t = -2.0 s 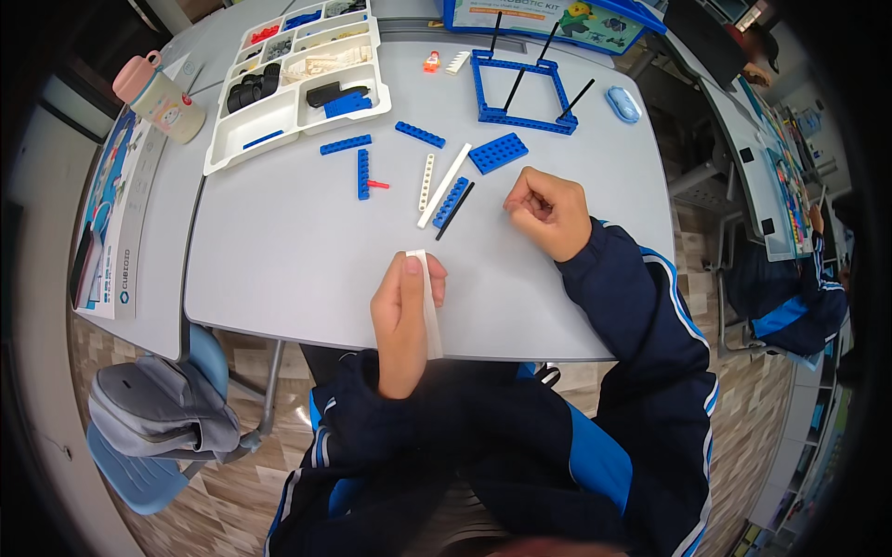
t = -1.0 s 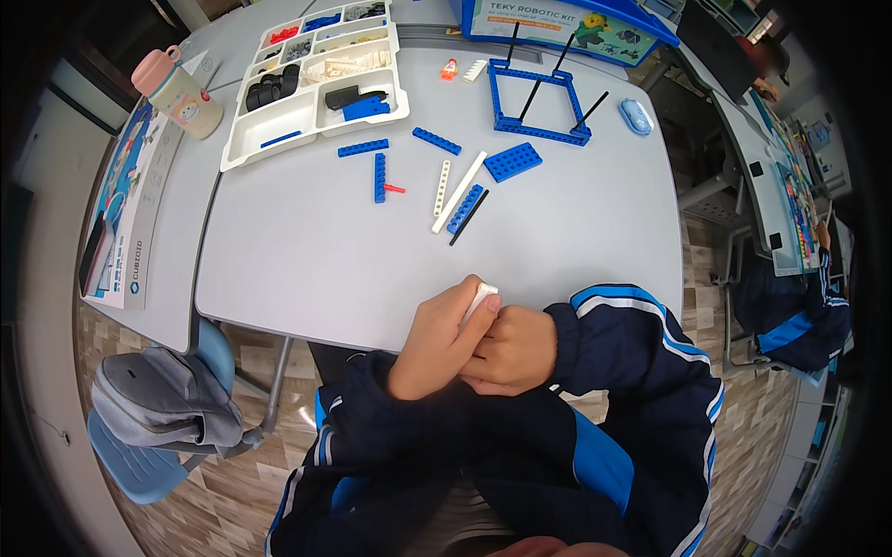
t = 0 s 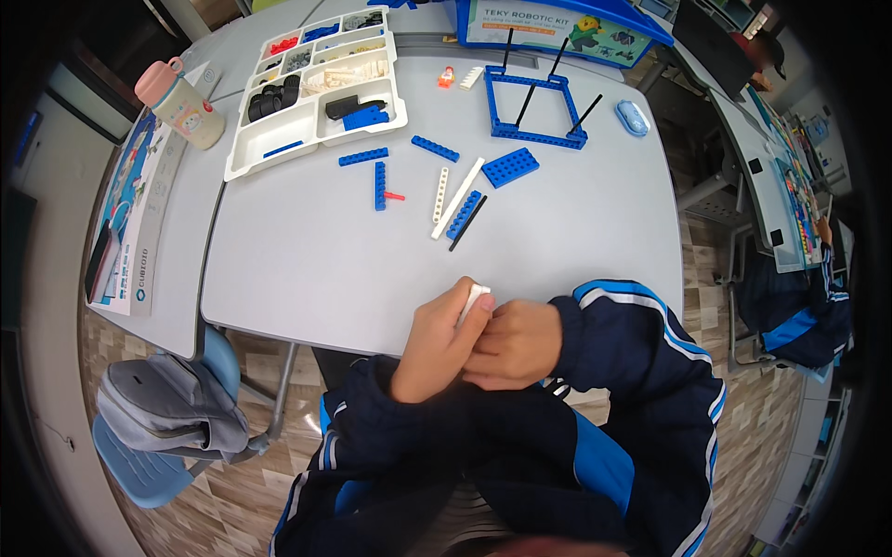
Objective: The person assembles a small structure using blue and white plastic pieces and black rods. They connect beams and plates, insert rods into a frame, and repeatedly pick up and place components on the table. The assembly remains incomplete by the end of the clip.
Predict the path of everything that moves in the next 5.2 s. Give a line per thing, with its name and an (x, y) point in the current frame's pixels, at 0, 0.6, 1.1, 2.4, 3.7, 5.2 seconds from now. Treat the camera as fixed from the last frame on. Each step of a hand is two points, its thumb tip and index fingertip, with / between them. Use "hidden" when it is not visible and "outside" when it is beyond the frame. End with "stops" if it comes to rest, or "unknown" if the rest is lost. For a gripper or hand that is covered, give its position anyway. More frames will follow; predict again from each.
pair of long white beams: (471, 305) (471, 296) (467, 297) (419, 301) (494, 215) (493, 238)
blue frame with black rods: (534, 107) (530, 104) (609, 65) (544, 111) stops
left hand: (487, 297)/(477, 312) (490, 291)/(481, 307) (486, 290)/(480, 308) (383, 275)/(413, 252) (502, 280)/(495, 283) (450, 264)/(462, 287)
right hand: (471, 370)/(469, 356) (562, 133)/(570, 113) (660, 113)/(649, 107) (423, 329)/(431, 308) (501, 212)/(501, 233) (503, 255)/(517, 251)

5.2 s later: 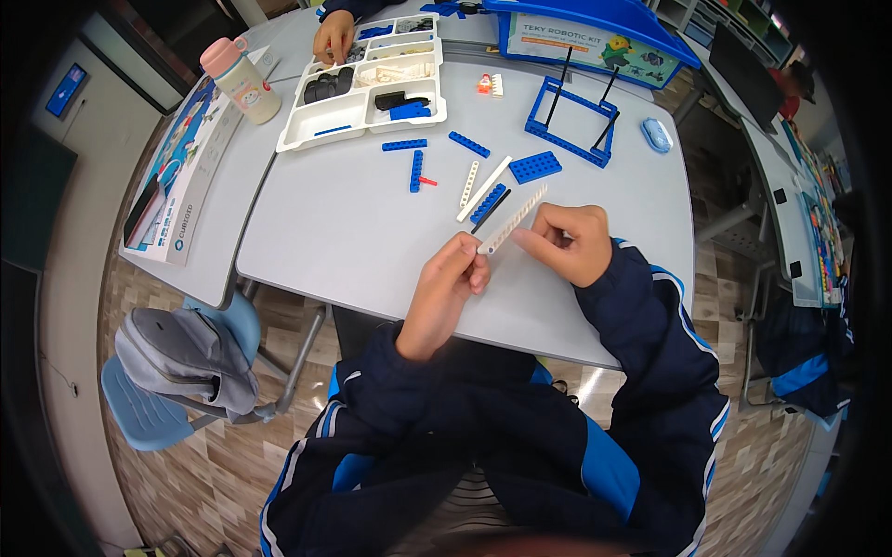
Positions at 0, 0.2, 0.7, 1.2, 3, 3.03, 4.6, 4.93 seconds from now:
pair of long white beams: (511, 223) (520, 255) (530, 287) (529, 283) (505, 264) (503, 266) (450, 158) (463, 107)
small blue pin: hidden hidden (497, 271) (504, 271) (493, 271) (492, 271) (434, 266) (418, 227)
left hand: (470, 242)/(479, 264) (471, 245)/(479, 268) (483, 251)/(494, 274) (485, 256)/(494, 278) (492, 272)/(497, 266) (493, 273)/(497, 267) (428, 269)/(426, 291) (411, 233)/(416, 247)
right hand: (519, 240)/(533, 239) (520, 235)/(523, 225) (505, 269)/(511, 270) (511, 267)/(518, 269) (508, 269)/(515, 272) (507, 271)/(514, 274) (445, 179)/(461, 165) (454, 132)/(470, 121)

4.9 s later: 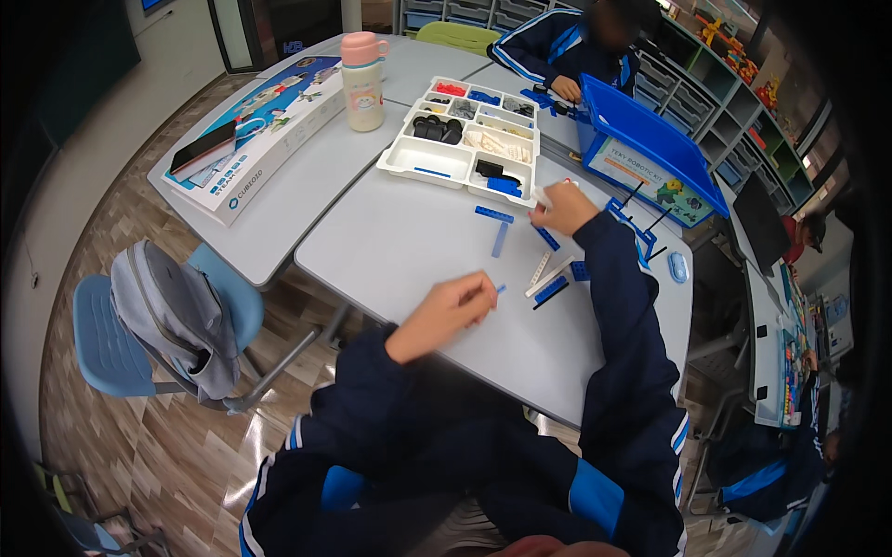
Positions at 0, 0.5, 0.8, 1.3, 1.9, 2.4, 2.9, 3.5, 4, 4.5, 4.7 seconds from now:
pair of long white beams: (544, 199) (534, 112) (552, 206) (591, 311) (532, 283) (493, 284) (575, 268) (570, 214) (585, 227) (579, 226) (574, 239)
long white beam: (549, 276) (549, 276) (549, 276) (549, 276) (549, 276) (549, 278) (670, 245) (640, 255) (599, 278) (594, 270) (591, 269)
small blue pin: (500, 290) (482, 196) (494, 146) hidden hidden hidden hidden hidden hidden hidden hidden
left hand: (494, 292)/(490, 305) (480, 203)/(470, 205) (492, 152)/(481, 150) (527, 130)/(521, 136) (527, 311)/(534, 303) (497, 290)/(509, 283) (585, 289)/(576, 285) (584, 233)/(580, 235) (591, 246)/(585, 251) (571, 239)/(559, 234) (561, 244)/(555, 229)
right hand: (529, 218)/(543, 213) (519, 119)/(527, 121) (530, 177)/(519, 186) (579, 276)/(556, 292) (573, 295)/(553, 279) (574, 283)/(576, 275) (676, 262)/(679, 252) (651, 270)/(654, 262) (606, 288)/(608, 280) stops

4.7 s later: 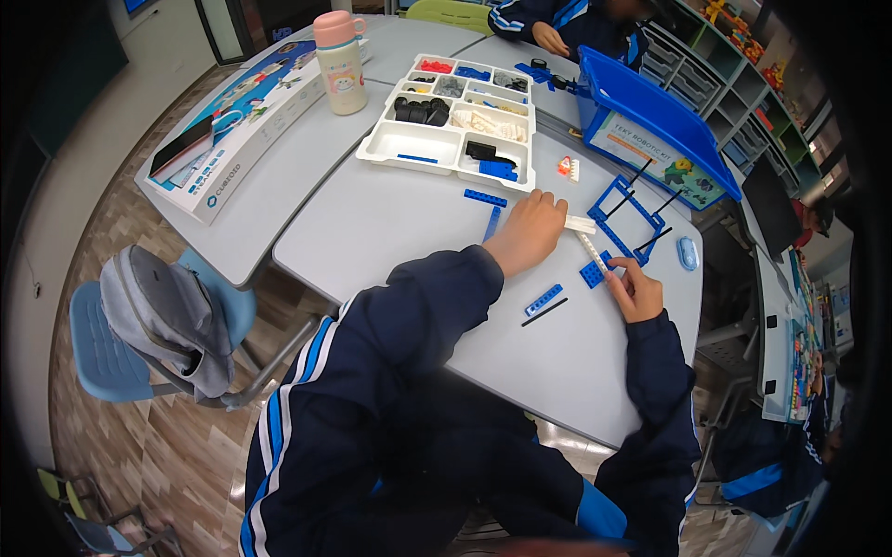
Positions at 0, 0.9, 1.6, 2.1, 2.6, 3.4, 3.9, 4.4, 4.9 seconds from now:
pair of long white beams: (574, 223) (555, 226) (535, 231) (526, 226) stops
long white beam: (594, 256) (575, 256) (553, 268) (572, 276) stops
blue studded plate: (595, 270) (593, 271) (582, 287) stops
blue flat plate: (498, 170) (498, 170) (498, 169) (599, 243) (595, 241) stops
black plastic tool: (500, 162) (500, 162) (500, 162) (500, 162) (499, 160) (596, 221) (598, 268) (591, 263) (584, 255)
left hand: (561, 228)/(554, 212) (490, 173)/(488, 160) (485, 173)/(488, 155) (591, 251)/(593, 231) (491, 161)/(490, 152) (577, 222)/(585, 227) (590, 254)/(595, 267) (588, 253)/(585, 254) (581, 245)/(580, 247)
right hand: (610, 275)/(614, 265) (581, 280)/(592, 241) (564, 284)/(567, 260) (593, 263)/(609, 231) (604, 246)/(603, 241) (588, 273)/(620, 223) (572, 291)/(614, 235) (565, 292)/(602, 233) (565, 285)/(597, 229)

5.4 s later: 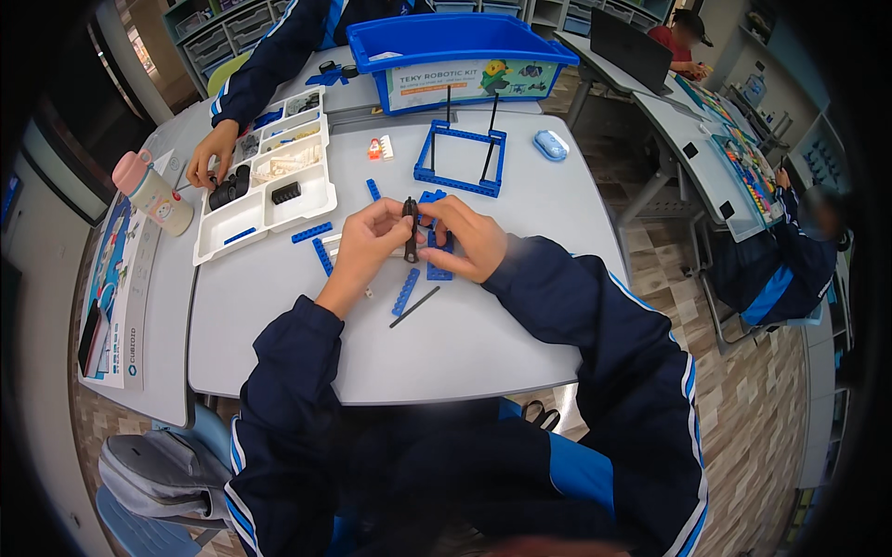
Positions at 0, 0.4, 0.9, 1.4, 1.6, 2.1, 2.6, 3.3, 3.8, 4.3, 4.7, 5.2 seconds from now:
black plastic tool: (411, 230) (417, 227) (428, 217) (429, 218) (422, 218) (439, 223) (510, 145) (524, 115) (505, 121) (504, 140) (482, 179) (430, 220)
left hand: (411, 219)/(415, 218) (417, 218)/(418, 216) (435, 226)/(432, 213) (433, 228)/(432, 219) (425, 221)/(424, 211) (423, 225)/(423, 214) (429, 232)/(428, 220) (431, 235)/(430, 230) (432, 235)/(431, 233) (432, 235)/(432, 233) (438, 234)/(432, 189) (431, 232)/(428, 196)
right hand: (425, 258)/(419, 210) (428, 249)/(428, 213) (446, 224)/(449, 224) (448, 224)/(446, 224) (446, 228)/(437, 211) (440, 235)/(435, 208) (499, 161)/(513, 146) (518, 128)/(513, 117) (505, 136)/(500, 129) (501, 156)/(504, 147) (496, 192)/(491, 197) (452, 233)/(451, 238)

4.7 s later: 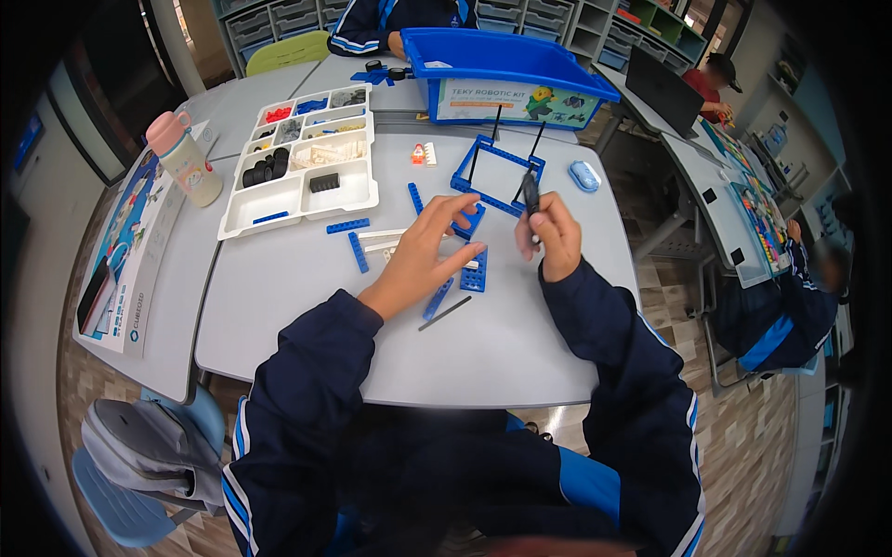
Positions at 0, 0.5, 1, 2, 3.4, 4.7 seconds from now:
black plastic tool: (531, 199) (481, 231) (469, 229) (483, 223) (472, 220) (473, 225)
left hand: (478, 246)/(478, 202) (472, 243)/(474, 208) (455, 217)/(458, 211) (455, 213)/(464, 210) (464, 225)/(468, 218) (459, 235)/(465, 221)
right hand: (536, 213)/(530, 218) (490, 247)/(487, 252) (480, 250)/(477, 244) (484, 235)/(486, 225) (486, 234)/(480, 221) (486, 235)/(481, 219)

